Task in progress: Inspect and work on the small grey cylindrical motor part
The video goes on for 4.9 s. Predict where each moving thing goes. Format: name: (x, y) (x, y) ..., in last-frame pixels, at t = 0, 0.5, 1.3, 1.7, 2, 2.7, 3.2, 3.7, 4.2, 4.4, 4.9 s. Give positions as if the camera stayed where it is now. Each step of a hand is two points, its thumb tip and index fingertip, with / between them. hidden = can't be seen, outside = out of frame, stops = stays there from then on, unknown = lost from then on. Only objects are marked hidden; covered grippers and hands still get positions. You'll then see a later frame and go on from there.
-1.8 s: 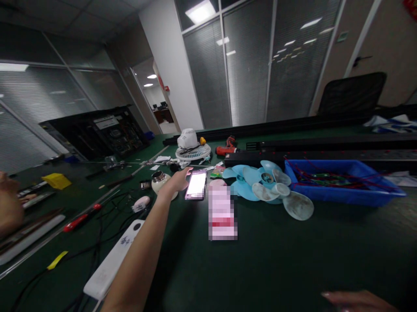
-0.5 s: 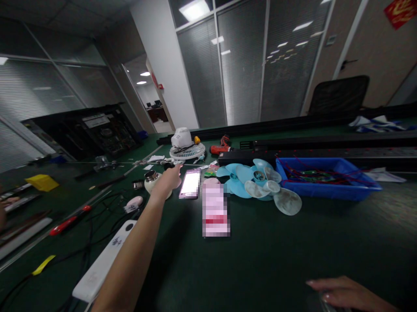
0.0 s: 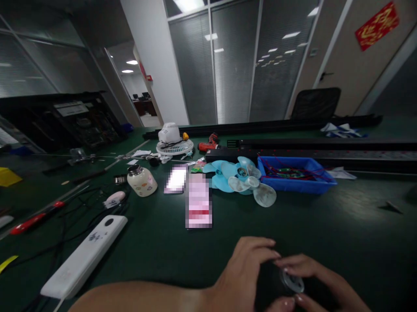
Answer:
small grey cylindrical motor: (291, 283) (287, 284) (288, 286) (288, 287) (294, 294) (298, 299) outside outside hidden outside outside
left hand: outside/(287, 265) outside/(300, 272) (250, 274)/(255, 268) (281, 270)/(286, 260) (305, 292)/(308, 281) (303, 301)/(309, 294) unknown

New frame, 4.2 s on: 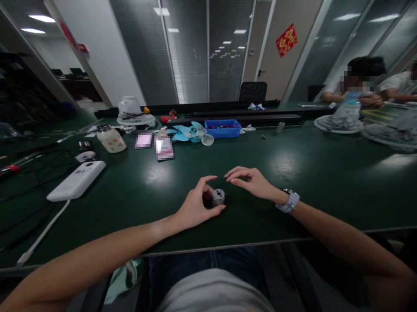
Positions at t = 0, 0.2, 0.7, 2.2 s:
small grey cylindrical motor: (218, 198) (217, 198) (217, 189) (214, 191)
right hand: (229, 183)/(224, 183) (233, 188)/(230, 186) (229, 177)/(224, 172) (212, 187)/(215, 182)

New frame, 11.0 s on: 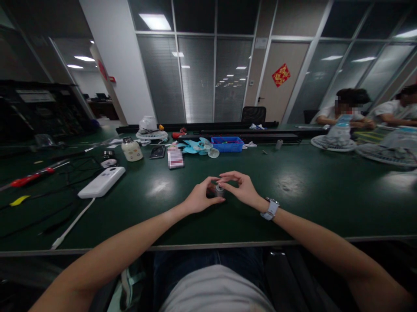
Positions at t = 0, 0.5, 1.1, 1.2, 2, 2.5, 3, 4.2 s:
right hand: (221, 186)/(220, 175) (243, 201)/(238, 194) (218, 186)/(220, 183) (219, 186)/(220, 183) (219, 185)/(218, 181) (218, 188)/(218, 182) (241, 199)/(237, 194) (220, 186)/(218, 183)

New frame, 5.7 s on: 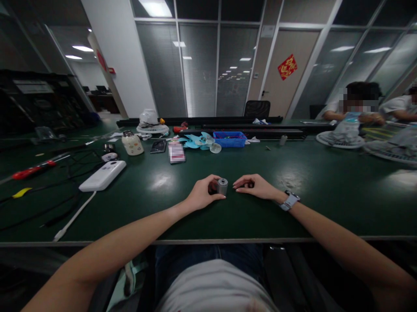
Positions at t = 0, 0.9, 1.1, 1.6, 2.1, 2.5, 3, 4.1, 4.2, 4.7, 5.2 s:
left hand: (226, 199)/(223, 182) (209, 176)/(204, 164) (223, 188)/(222, 171) (224, 188)/(224, 176) (225, 189)/(224, 177) (225, 184)/(225, 172) (218, 176)/(213, 168) (225, 185)/(221, 175) (225, 186)/(222, 174) (218, 174)/(222, 171) (227, 188)/(224, 175)
right hand: (237, 192)/(233, 186) (228, 193)/(223, 179) (233, 190)/(227, 179) (226, 176)/(225, 166) (223, 179)/(222, 169) (222, 195)/(220, 175) (220, 201)/(216, 178) (220, 200)/(216, 190) stops

